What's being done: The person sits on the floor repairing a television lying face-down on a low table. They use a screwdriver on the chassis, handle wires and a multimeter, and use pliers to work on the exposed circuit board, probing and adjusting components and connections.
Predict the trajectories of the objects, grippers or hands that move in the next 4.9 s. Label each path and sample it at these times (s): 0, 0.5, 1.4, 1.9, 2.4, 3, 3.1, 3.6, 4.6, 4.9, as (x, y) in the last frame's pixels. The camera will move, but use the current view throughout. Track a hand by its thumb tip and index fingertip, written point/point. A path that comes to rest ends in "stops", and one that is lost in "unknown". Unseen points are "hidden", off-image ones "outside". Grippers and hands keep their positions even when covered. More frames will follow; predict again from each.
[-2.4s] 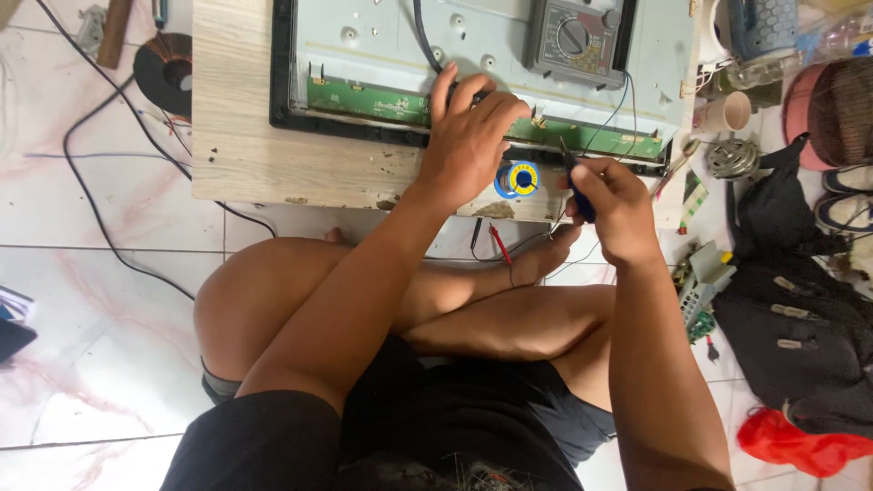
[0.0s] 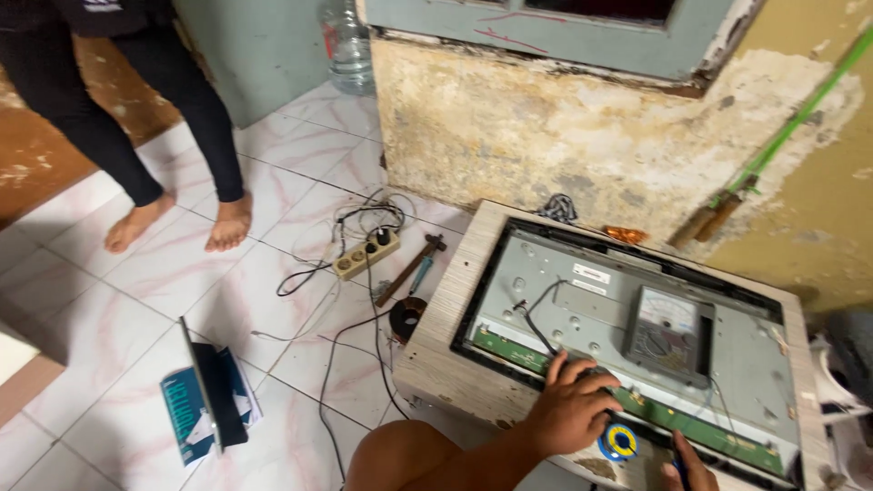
blue-handled cutting pliers: (681, 466) (689, 465) (699, 485) (688, 462) (671, 464) (666, 461) (666, 458) (679, 438) (671, 422) (655, 411)
left hand: (605, 422)/(613, 415) (611, 422)/(624, 407) (608, 421)/(619, 389) (610, 428)/(613, 396) (623, 431)/(629, 401) (620, 435)/(629, 400) (620, 434)/(628, 399) (618, 414)/(628, 399) (624, 436)/(630, 399) (624, 436)/(630, 399)
right hand: (667, 465)/(681, 436) (677, 465)/(687, 435) (689, 483)/(695, 452) (675, 469)/(684, 447) (663, 470)/(674, 446) (663, 476)/(674, 450) (663, 470)/(673, 450) (667, 447)/(686, 430) (667, 432)/(681, 424) (666, 427)/(667, 418)

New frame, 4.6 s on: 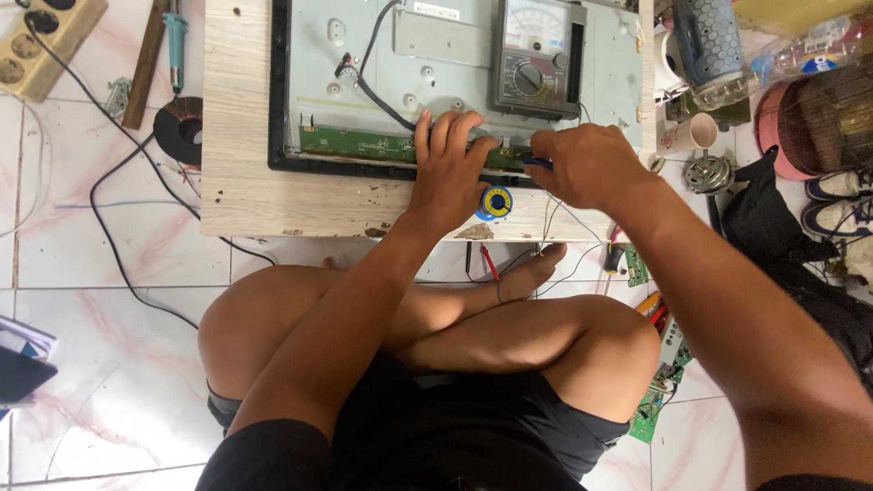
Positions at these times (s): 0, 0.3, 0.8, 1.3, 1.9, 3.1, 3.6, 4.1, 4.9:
blue-handled cutting pliers: (535, 160) (517, 149) (544, 177) (530, 163) (514, 150) (540, 176) (530, 172) (524, 158) (523, 173)
right hand: (531, 172)/(544, 158) (528, 165)/(529, 153) (535, 185)/(553, 176) (536, 181)/(545, 165) (536, 164)/(535, 155) (529, 192)/(549, 184) (528, 184)/(547, 177) (520, 176)/(547, 175) (512, 174)/(537, 190)

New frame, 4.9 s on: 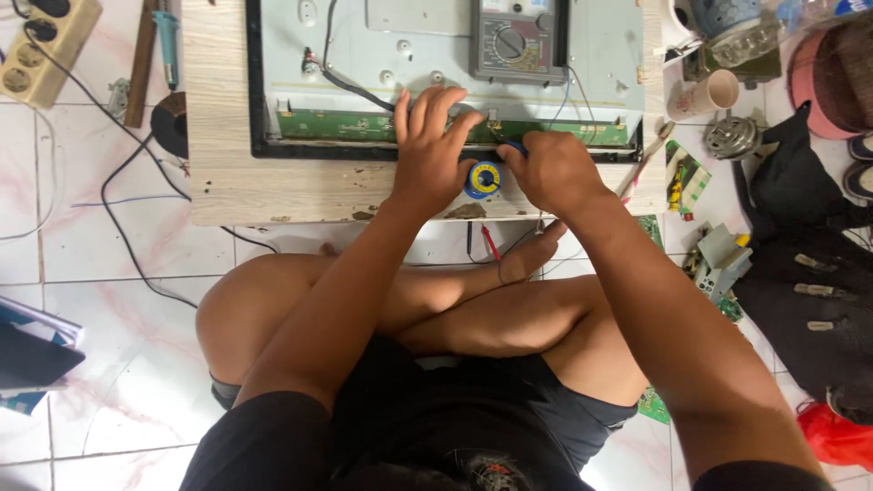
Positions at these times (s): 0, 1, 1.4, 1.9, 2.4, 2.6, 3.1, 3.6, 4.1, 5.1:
blue-handled cutting pliers: (514, 147) (510, 143) (509, 147) (516, 152) (526, 154) (522, 152) (507, 144) (519, 144) (527, 156) (544, 182)
right hand: (502, 149)/(531, 165) (501, 154)/(526, 148) (500, 151)/(530, 163) (498, 149)/(521, 177) (512, 162)/(534, 157) (510, 160)/(533, 157) (501, 155)/(529, 158) (504, 146)/(524, 173) (501, 149)/(522, 150) (534, 144)/(538, 173)

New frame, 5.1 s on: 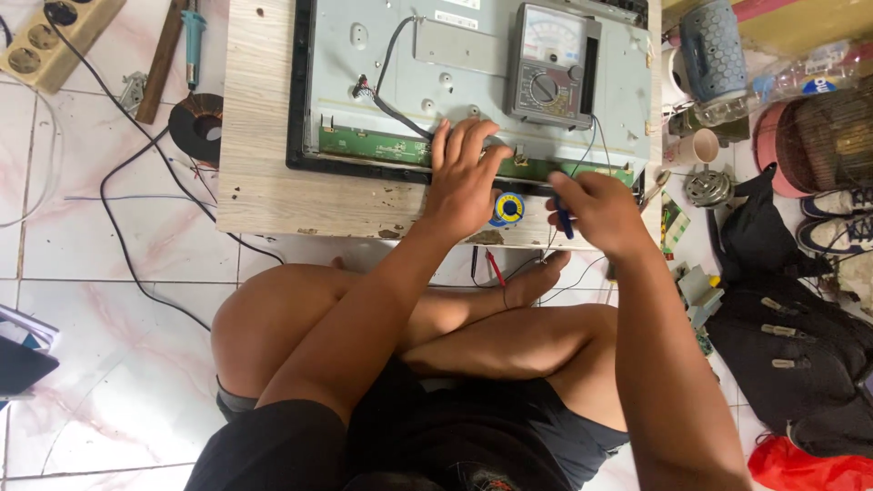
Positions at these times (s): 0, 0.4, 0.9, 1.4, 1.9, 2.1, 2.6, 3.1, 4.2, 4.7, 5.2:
blue-handled cutting pliers: (562, 213) (589, 255) (589, 237) (615, 222) (610, 227) (611, 211) (725, 243) (695, 210) (673, 138) (663, 144) (668, 183)
left hand: (495, 186)/(506, 153) (489, 183)/(508, 154) (515, 192)/(535, 172) (536, 228)/(547, 217) (520, 217)/(530, 207) (498, 205)/(513, 190) (513, 164)/(527, 142) (549, 211)/(554, 159) (549, 207)/(546, 164) stops
right hand: (557, 178)/(557, 204) (599, 256)/(585, 256) (607, 242)/(585, 252) (635, 236)/(606, 234) (611, 233)/(602, 235) (626, 225)/(613, 237) (724, 259)/(716, 247) (681, 213)/(704, 211) (679, 161)/(670, 148) (670, 165)/(668, 144) (650, 191)/(676, 181)

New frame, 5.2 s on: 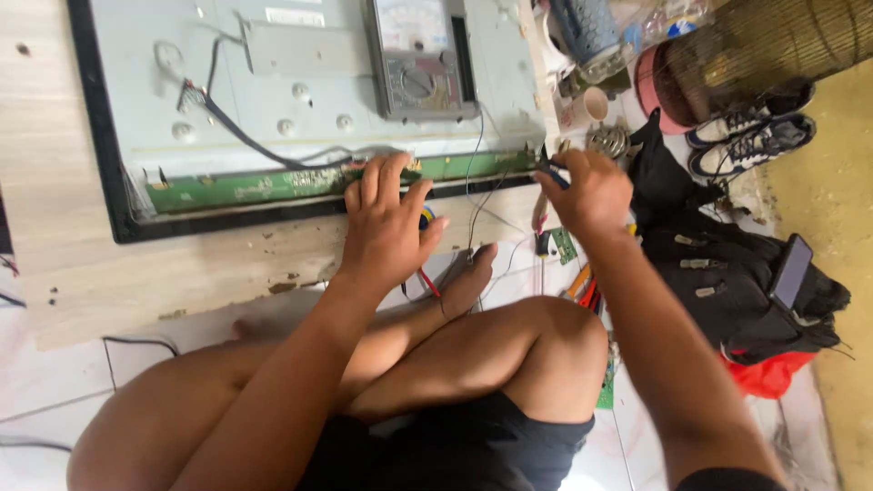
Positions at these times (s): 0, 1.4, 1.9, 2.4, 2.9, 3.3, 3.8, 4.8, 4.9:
blue-handled cutting pliers: (552, 169) (566, 142) (562, 142) (565, 172) (571, 158) (570, 153) (568, 177) (562, 140) (561, 140)
right hand: (539, 180)/(560, 165) (563, 157)/(560, 126) (556, 163)/(563, 133) (545, 172)/(565, 164) (558, 169)/(568, 142) (554, 170)/(562, 147) (550, 180)/(562, 174) (571, 156)/(566, 136) (573, 158)/(566, 136)

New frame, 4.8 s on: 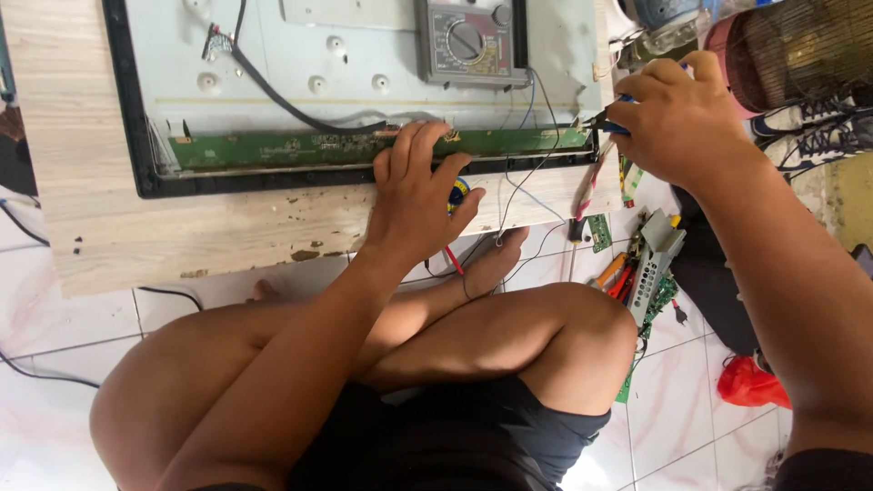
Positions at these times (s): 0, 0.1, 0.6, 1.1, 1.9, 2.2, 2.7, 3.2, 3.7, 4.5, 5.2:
blue-handled cutting pliers: (612, 119) (611, 118) (590, 111) (592, 132) (594, 160) (594, 163) (585, 171) (582, 175) (698, 214) (664, 178) (608, 156)
left hand: (477, 197)/(464, 160) (478, 198)/(464, 161) (479, 196)/(465, 162) (476, 194)/(461, 157) (477, 194)/(463, 158) (482, 192)/(471, 157) (485, 190)/(480, 158) (485, 190)/(481, 160) (485, 194)/(475, 153) (484, 193)/(484, 154) (511, 204)/(524, 143)
right hand: (619, 139)/(618, 114) (621, 140)/(617, 115) (609, 125)/(597, 120) (594, 114)/(590, 103) (582, 166)/(611, 161) (578, 173)/(605, 164) (572, 180)/(602, 167) (565, 197)/(603, 167) (672, 221)/(731, 205) (652, 185)/(677, 167) (596, 165)/(618, 145)

